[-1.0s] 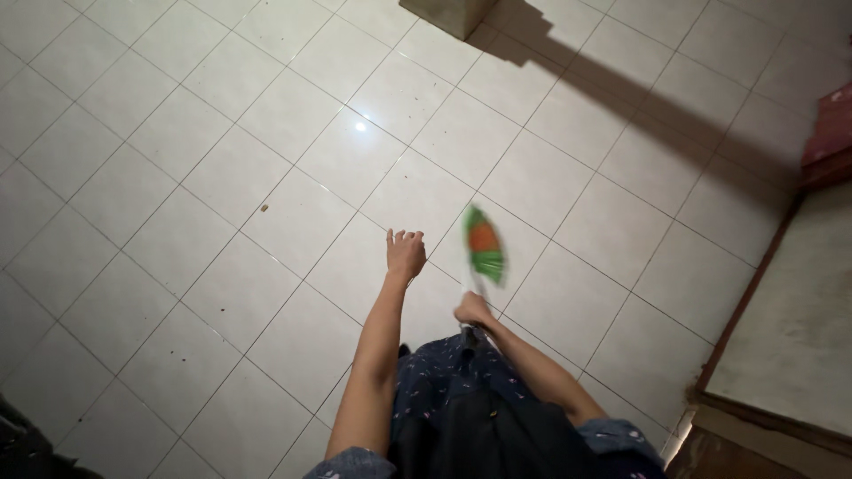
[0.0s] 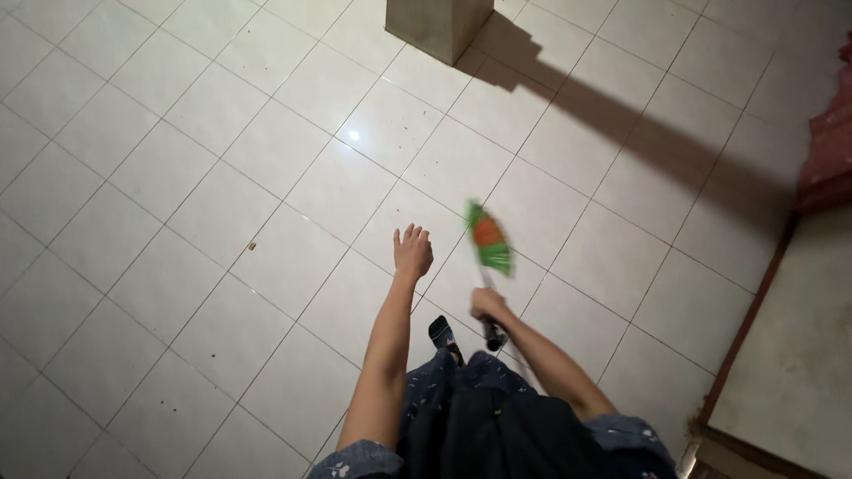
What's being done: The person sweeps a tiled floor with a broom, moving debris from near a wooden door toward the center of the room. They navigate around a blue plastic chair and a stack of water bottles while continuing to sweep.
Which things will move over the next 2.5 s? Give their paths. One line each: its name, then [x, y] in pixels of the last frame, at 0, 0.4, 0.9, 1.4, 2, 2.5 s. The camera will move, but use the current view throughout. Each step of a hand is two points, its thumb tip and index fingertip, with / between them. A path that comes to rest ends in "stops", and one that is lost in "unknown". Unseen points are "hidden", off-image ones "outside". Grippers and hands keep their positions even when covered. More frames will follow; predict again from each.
green and orange broom with white handle: [486, 273] [468, 219] [532, 254] [495, 184] [487, 211] [560, 161]
left hand: [427, 244]/[425, 234] [442, 236]/[441, 225] [437, 229]/[435, 219] [449, 197]/[447, 188] [459, 187]/[456, 178] [465, 183]/[461, 173]
right hand: [477, 307]/[479, 301] [508, 278]/[510, 259] [508, 289]/[510, 283] [534, 242]/[532, 231] [499, 251]/[500, 248] [567, 215]/[569, 210]

